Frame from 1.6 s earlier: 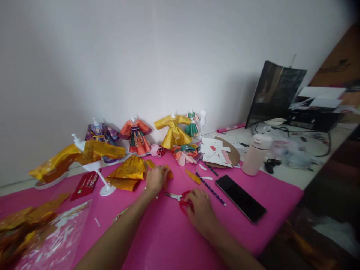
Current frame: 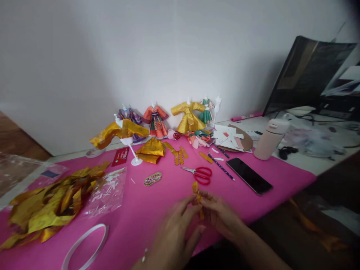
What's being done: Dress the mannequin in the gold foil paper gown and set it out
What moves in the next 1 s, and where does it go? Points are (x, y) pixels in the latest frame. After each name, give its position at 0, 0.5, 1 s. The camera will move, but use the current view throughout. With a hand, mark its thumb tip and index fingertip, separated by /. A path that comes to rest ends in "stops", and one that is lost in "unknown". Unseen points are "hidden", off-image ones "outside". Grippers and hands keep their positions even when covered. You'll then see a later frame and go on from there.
gold foil paper strip: (198, 200) (191, 233) (179, 240)
left hand: (199, 225)/(203, 208) (190, 235)/(195, 236) (176, 221)/(173, 231)
right hand: (199, 200)/(195, 194) (191, 242)/(183, 222) (188, 265)/(178, 225)

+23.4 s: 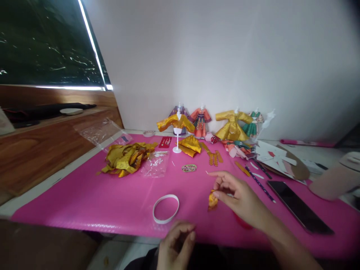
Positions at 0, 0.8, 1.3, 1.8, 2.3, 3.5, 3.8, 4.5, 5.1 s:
gold foil paper strip: (213, 200) (215, 246) outside outside outside outside outside outside outside
small piece of white tape: (207, 173) (236, 199) (222, 231) (216, 242) (219, 240) outside outside outside outside
left hand: (196, 231)/(196, 228) (207, 264)/(201, 264) outside outside outside outside outside outside outside
right hand: (214, 192)/(207, 178) (238, 236)/(236, 204) outside/(227, 239) outside/(219, 252) outside/(224, 252) outside outside outside outside

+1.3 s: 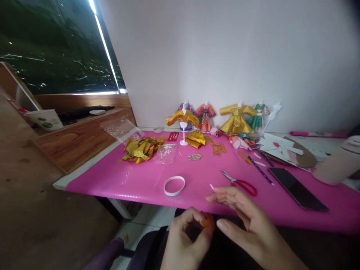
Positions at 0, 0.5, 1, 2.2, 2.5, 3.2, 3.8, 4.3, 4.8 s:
small piece of white tape: (212, 187) (208, 194) (210, 192) (204, 219) stops
left hand: (213, 228)/(207, 232) (209, 223)/(208, 230) (209, 219)/(208, 227) (205, 222)/(206, 225) (205, 223)/(207, 226) (204, 224)/(208, 227) (203, 221)/(208, 224) (199, 221)/(207, 224) (199, 220)/(207, 224)
right hand: (219, 217)/(216, 191) (212, 219)/(209, 199) (212, 215)/(213, 199) (209, 218)/(209, 225) (208, 218)/(210, 226) (208, 218)/(209, 226) (208, 217)/(210, 224) (207, 217)/(209, 225) (210, 216)/(208, 221)

